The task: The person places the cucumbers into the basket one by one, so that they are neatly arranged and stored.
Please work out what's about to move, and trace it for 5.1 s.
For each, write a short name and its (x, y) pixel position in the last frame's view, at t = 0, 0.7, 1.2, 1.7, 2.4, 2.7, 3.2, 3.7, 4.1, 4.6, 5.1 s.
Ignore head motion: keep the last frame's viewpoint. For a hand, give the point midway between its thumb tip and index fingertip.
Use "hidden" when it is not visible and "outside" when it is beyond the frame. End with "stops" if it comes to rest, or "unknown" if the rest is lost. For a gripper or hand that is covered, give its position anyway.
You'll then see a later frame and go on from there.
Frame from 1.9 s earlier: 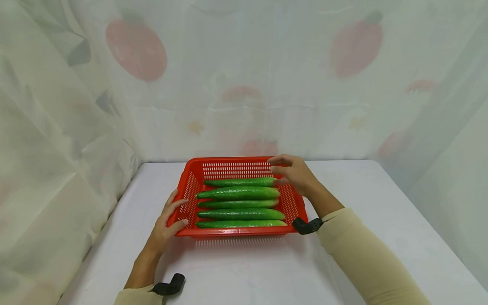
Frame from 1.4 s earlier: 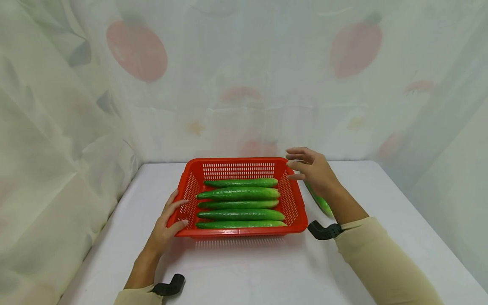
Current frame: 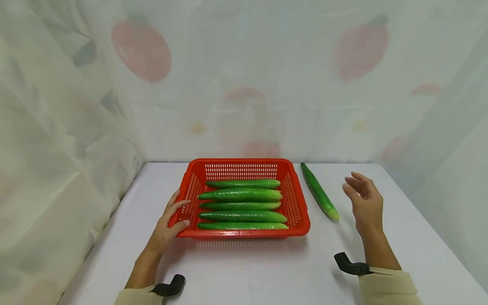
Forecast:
long green cucumber: (319, 192) (319, 192) (319, 192) (318, 191) (318, 191) (322, 191) (324, 190) (327, 187) (332, 183) (330, 177) (322, 173)
right hand: (345, 178) (336, 189) (330, 196) (324, 201) (327, 202) (333, 202) (338, 200) (342, 197) (346, 192) (348, 187) (344, 183)

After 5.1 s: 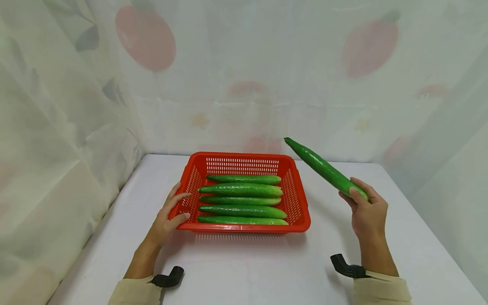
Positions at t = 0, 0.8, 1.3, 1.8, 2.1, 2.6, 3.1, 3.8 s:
long green cucumber: (326, 170) (299, 170) (279, 175) (266, 181) (256, 188) (248, 197) (243, 203) (242, 209)
right hand: (346, 181) (321, 180) (302, 182) (291, 185) (282, 188) (271, 193) (264, 197) (264, 202)

